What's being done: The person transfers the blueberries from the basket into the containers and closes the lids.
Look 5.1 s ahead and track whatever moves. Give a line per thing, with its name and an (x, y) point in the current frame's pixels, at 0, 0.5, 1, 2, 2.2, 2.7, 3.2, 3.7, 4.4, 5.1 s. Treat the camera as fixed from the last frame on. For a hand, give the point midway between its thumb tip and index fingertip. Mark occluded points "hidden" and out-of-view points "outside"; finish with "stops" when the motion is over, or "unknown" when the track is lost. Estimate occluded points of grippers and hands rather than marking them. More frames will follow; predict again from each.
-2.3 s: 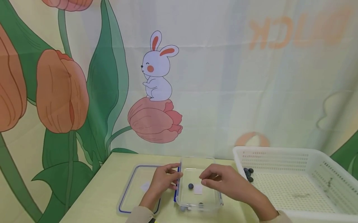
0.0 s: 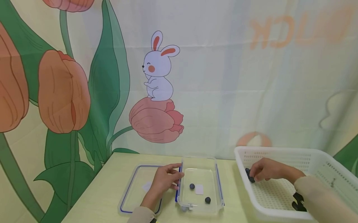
blueberry: (252, 180) (252, 180) (251, 163) (236, 157) (228, 162) (214, 176) (204, 194) (203, 198) stops
right hand: (247, 173) (247, 175) (245, 159) (231, 154) (225, 159) (211, 172) (201, 189) (200, 192) (209, 178) (238, 150)

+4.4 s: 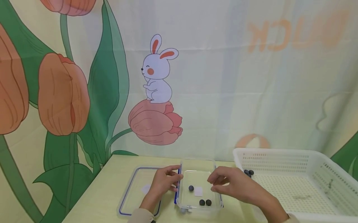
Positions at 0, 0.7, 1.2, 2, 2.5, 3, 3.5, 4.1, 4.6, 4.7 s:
blueberry: (251, 172) (251, 172) (251, 172) (252, 178) (252, 169) (252, 160) (244, 149) (226, 165) (213, 179) (211, 183)
right hand: (207, 180) (236, 152) (242, 155) (247, 172) (249, 174) (245, 157) (238, 147) (222, 162) (209, 175) (207, 178)

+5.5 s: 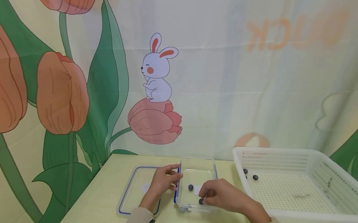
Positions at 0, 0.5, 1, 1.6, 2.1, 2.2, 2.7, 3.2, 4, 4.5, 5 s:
blueberry: (201, 201) (190, 201) stops
blueberry: (256, 177) (256, 177) (256, 177) (256, 177) (256, 177) (256, 177) (255, 177) (253, 171) (251, 146) (241, 148) (219, 167)
right hand: (199, 193) (210, 177) (231, 156) (242, 153) (247, 162) (247, 164) (249, 171) (247, 167) (245, 144) (235, 146) (216, 163)

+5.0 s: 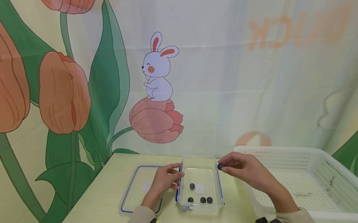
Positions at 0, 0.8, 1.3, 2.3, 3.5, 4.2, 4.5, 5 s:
blueberry: (220, 167) (202, 194) (202, 200) hidden (196, 202) stops
blueberry: hidden hidden hidden hidden hidden (249, 178) (250, 178) (251, 163)
right hand: (218, 163) (199, 188) (199, 192) (228, 153) (243, 162) (243, 172) (244, 172) (245, 160)

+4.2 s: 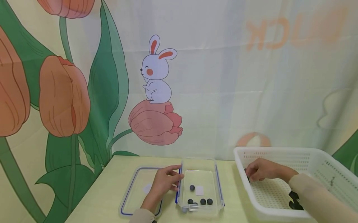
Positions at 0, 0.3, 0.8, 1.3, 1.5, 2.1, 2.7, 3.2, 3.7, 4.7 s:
blueberry: (249, 180) (250, 180) (251, 165) (248, 151) (244, 149) (225, 163) (206, 185) (203, 199) (203, 201) (206, 211)
right hand: (243, 174) (244, 174) (245, 161) (242, 149) (238, 147) (221, 159) (203, 179) (199, 192) (200, 193) (219, 159)

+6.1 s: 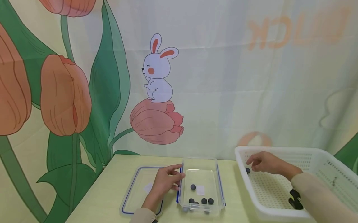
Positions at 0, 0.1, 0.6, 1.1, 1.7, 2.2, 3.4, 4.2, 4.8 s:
blueberry: (248, 170) (248, 170) (251, 173) (252, 169) (248, 149) (238, 152) (204, 200) (193, 202) (193, 202)
right hand: (244, 163) (244, 164) (245, 169) (245, 165) (242, 147) (233, 151) (201, 193) (204, 187) (225, 159)

